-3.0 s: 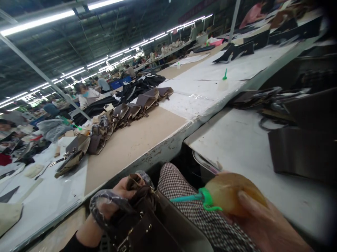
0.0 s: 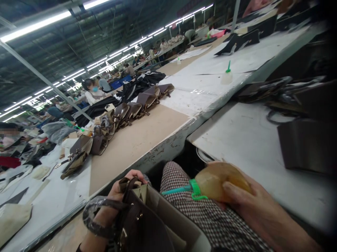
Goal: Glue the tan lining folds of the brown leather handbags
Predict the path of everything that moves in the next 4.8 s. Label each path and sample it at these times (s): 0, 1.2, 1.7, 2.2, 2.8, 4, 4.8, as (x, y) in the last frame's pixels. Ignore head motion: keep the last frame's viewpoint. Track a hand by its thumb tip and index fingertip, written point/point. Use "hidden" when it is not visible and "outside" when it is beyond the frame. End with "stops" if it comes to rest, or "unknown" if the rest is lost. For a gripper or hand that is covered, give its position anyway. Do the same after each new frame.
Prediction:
brown leather handbag with tan lining: (147, 223) (148, 220) (152, 215) (173, 209) (175, 215) (172, 194) (175, 210)
amber glue bottle with green nozzle: (217, 183) (213, 201) (221, 196) (225, 184) (222, 183) (242, 199) (226, 195)
left hand: (138, 185)/(142, 180) (147, 182)/(151, 180) (150, 184)/(152, 177) (173, 178)/(174, 172) (176, 181)/(179, 175) (166, 177)/(172, 179) (168, 211)/(179, 216)
right hand: (220, 180)/(212, 166) (206, 206)/(212, 179) (215, 198)/(222, 175) (219, 183)/(223, 170) (215, 185)/(218, 171) (236, 195)/(237, 185) (220, 195)/(222, 184)

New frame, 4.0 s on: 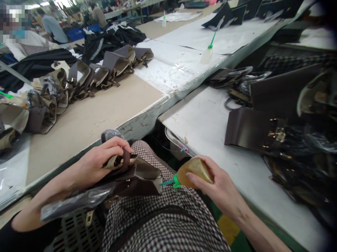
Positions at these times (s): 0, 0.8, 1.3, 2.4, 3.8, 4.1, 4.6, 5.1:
brown leather handbag with tan lining: (126, 178) (130, 192) (128, 199) (127, 206) (127, 202) (129, 200) (130, 194) (129, 194)
amber glue bottle with green nozzle: (193, 174) (181, 169) (188, 176) (184, 188) (191, 209) (201, 187) (190, 184) (186, 176)
left hand: (123, 161)/(129, 162) (122, 194)/(133, 197) (123, 218)/(131, 222) (123, 226)/(130, 232) (122, 219)/(130, 220) (124, 221)/(135, 222) (128, 212)/(134, 218) (125, 206)/(132, 213)
right hand: (188, 172)/(191, 162) (176, 170)/(180, 160) (185, 172)/(188, 166) (179, 182)/(182, 184) (190, 199)/(185, 204) (202, 181)/(198, 181) (187, 180)/(191, 174) (182, 177)/(189, 165)

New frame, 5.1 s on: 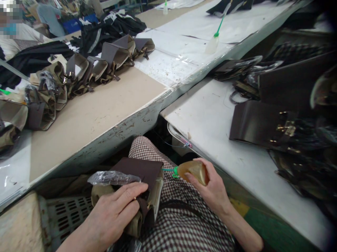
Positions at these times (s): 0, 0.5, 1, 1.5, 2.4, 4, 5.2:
brown leather handbag with tan lining: (133, 190) (131, 191) (133, 186) (135, 183) (108, 201) (108, 183) (91, 199)
amber glue bottle with green nozzle: (191, 172) (192, 172) (219, 174) (214, 169) (182, 217) (191, 165) (158, 192)
right hand: (187, 172)/(194, 161) (189, 169)/(192, 163) (229, 167)/(216, 166) (220, 164)/(209, 156) (186, 191)/(162, 201) (197, 158)/(185, 150) (152, 200)/(161, 158)

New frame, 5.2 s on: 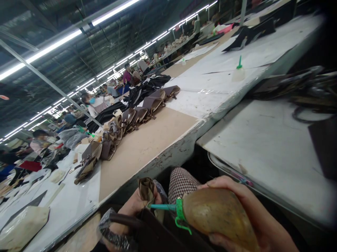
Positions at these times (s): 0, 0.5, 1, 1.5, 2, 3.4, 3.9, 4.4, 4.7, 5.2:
brown leather handbag with tan lining: (150, 225) (158, 230) (159, 231) (176, 207) (180, 204) (180, 211) (182, 215) (178, 211) (181, 231) (179, 238)
amber glue bottle with green nozzle: (215, 216) (238, 216) (235, 222) (262, 208) (231, 192) (243, 215) (245, 215) (259, 211) (248, 215) (259, 221)
left hand: (151, 207)/(150, 200) (151, 206)/(152, 200) (153, 203)/(158, 200) (177, 187)/(179, 180) (182, 183)/(181, 174) (183, 190)/(182, 183) (186, 197)/(183, 186) (177, 218)/(177, 213) (174, 244)/(183, 245) outside
right hand: (211, 222)/(211, 187) (233, 224)/(234, 189) (229, 225)/(234, 195) (257, 209)/(260, 188) (226, 200)/(229, 176) (241, 222)/(235, 194) (238, 216)/(237, 201) (254, 205)/(255, 197) (242, 216)/(244, 198) (251, 217)/(253, 206)

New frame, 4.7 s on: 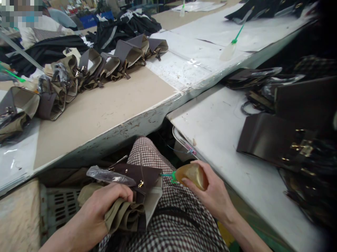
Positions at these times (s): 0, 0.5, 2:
brown leather handbag with tan lining: (129, 196) (126, 202) (127, 212)
amber glue bottle with green nozzle: (190, 176) (195, 180) (193, 218)
left hand: (118, 208)/(127, 209) (120, 218)/(127, 220) (120, 230)/(121, 234)
right hand: (185, 178)/(191, 164) (191, 178)/(194, 169) (192, 209)/(186, 210)

